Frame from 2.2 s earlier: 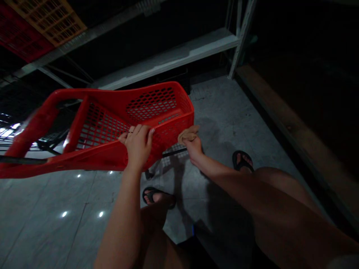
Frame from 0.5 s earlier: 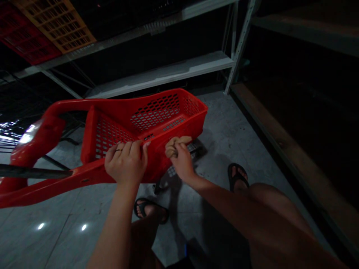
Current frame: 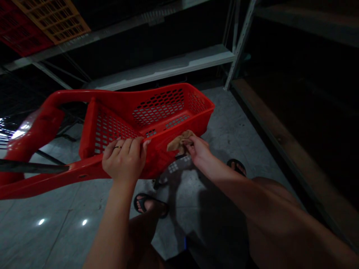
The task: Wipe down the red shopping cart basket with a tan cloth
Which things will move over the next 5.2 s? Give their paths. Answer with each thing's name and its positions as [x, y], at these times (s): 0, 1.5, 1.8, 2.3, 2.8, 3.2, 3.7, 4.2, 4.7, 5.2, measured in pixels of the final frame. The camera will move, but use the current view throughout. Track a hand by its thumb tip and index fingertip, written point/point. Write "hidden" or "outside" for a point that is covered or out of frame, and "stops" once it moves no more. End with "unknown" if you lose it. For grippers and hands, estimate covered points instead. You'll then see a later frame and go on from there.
small red shopping cart: [132, 131] [133, 127] [133, 124] [128, 116] [115, 119] [110, 122] [104, 123] [88, 132] [103, 132] [138, 123]
tan cloth: [181, 142] hidden [163, 163] [160, 119] [146, 127] [168, 130] [162, 129] [177, 122] [166, 116] [212, 86]
left hand: [147, 142]/[143, 142] [151, 137]/[147, 137] [159, 133]/[164, 124] [82, 143]/[85, 136] [100, 143]/[105, 142] [111, 143]/[117, 140] [109, 136]/[116, 135] [88, 148]/[85, 125] [115, 149]/[120, 127] [121, 142]/[126, 127]

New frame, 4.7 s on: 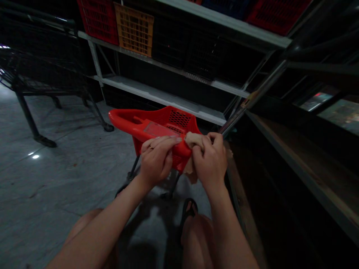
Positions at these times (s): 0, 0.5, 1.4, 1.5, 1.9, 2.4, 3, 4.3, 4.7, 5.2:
small red shopping cart: [165, 134] [178, 139] [184, 139] [184, 142] [186, 147] [189, 154] [191, 163] [190, 169] [189, 166] [185, 162]
tan cloth: [194, 143] [226, 144] [214, 135] [213, 134] [218, 151] [206, 151] [236, 170] [222, 193] [219, 168] [233, 168]
left hand: [166, 147]/[176, 137] [165, 144]/[169, 137] [184, 157]/[185, 144] [186, 158]/[187, 145] [174, 164]/[175, 153] [192, 170]/[189, 162] [235, 202]/[229, 184] [214, 182]/[203, 174] [228, 194]/[209, 179] [228, 200]/[210, 185]
right hand: [199, 146]/[195, 140] [200, 139]/[197, 125] [215, 145]/[209, 137] [203, 149]/[198, 135] [228, 150]/[218, 139] [203, 169]/[196, 152] [246, 169]/[232, 156] [226, 170]/[222, 167] [219, 152]/[218, 142] [233, 161]/[226, 157]

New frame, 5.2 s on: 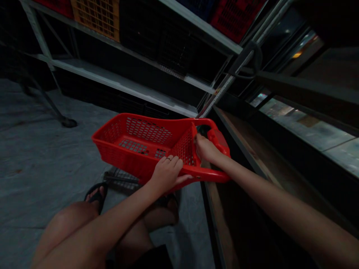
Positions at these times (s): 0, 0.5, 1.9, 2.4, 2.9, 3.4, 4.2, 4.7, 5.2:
small red shopping cart: [157, 149] [155, 147] [161, 146] [165, 148] [161, 143] [163, 139] [169, 143] [175, 143] [177, 142]
tan cloth: [198, 151] [194, 138] [194, 127] [202, 157] [200, 138] [216, 143] [182, 149] [185, 150] [206, 149]
left hand: [193, 175]/[179, 167] [191, 173]/[178, 167] [169, 160]/[162, 155] [174, 163]/[164, 158] [184, 157]/[176, 155] [182, 154]/[177, 151] [150, 149]/[144, 147] [159, 156]/[154, 154] [149, 160]/[146, 158]
right hand: [198, 145]/[193, 143] [195, 137]/[188, 133] [196, 127]/[192, 127] [207, 161]/[196, 160] [202, 137]/[199, 139] [219, 145]/[216, 145] [190, 159]/[183, 151] [180, 165]/[175, 151] [206, 158]/[204, 150]

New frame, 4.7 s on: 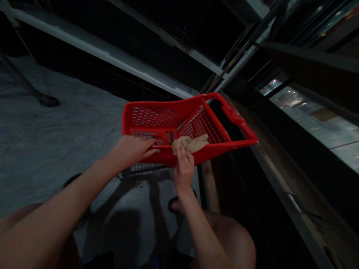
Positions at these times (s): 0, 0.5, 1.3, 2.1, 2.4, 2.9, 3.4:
small red shopping cart: [177, 133] [179, 132] [177, 132] [175, 127] [174, 123] [164, 117] [153, 117]
tan cloth: [189, 143] [213, 142] [194, 147] [179, 160] [186, 156] [170, 164] [177, 153]
left hand: [156, 149]/[150, 145] [144, 153]/[140, 150] [144, 154]/[140, 151] [138, 158]/[139, 152] [151, 160]/[149, 154] [159, 159]/[158, 157] [143, 154]/[143, 156]
right hand: [181, 161]/[176, 145] [212, 153]/[210, 144] [197, 154]/[192, 150] [175, 171]/[173, 163] [184, 160]/[185, 153] [160, 182]/[157, 173] [175, 167]/[173, 155]

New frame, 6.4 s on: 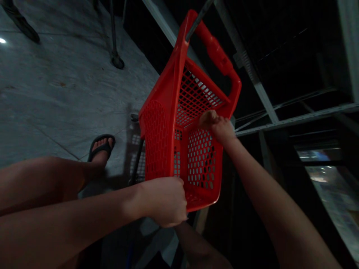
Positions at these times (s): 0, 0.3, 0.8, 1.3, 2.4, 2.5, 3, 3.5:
small red shopping cart: hidden hidden hidden hidden [193, 127] [195, 128] [197, 126] [207, 147]
tan cloth: [208, 119] [187, 141] [190, 141] [192, 136] [185, 163] [183, 174] [194, 156] [188, 220]
right hand: [214, 127]/[211, 127] [192, 143]/[187, 141] [188, 140]/[190, 136] [199, 135]/[200, 134] [186, 176]/[186, 175] [183, 180]/[184, 182] [189, 168]/[190, 167] [198, 207]/[186, 201]

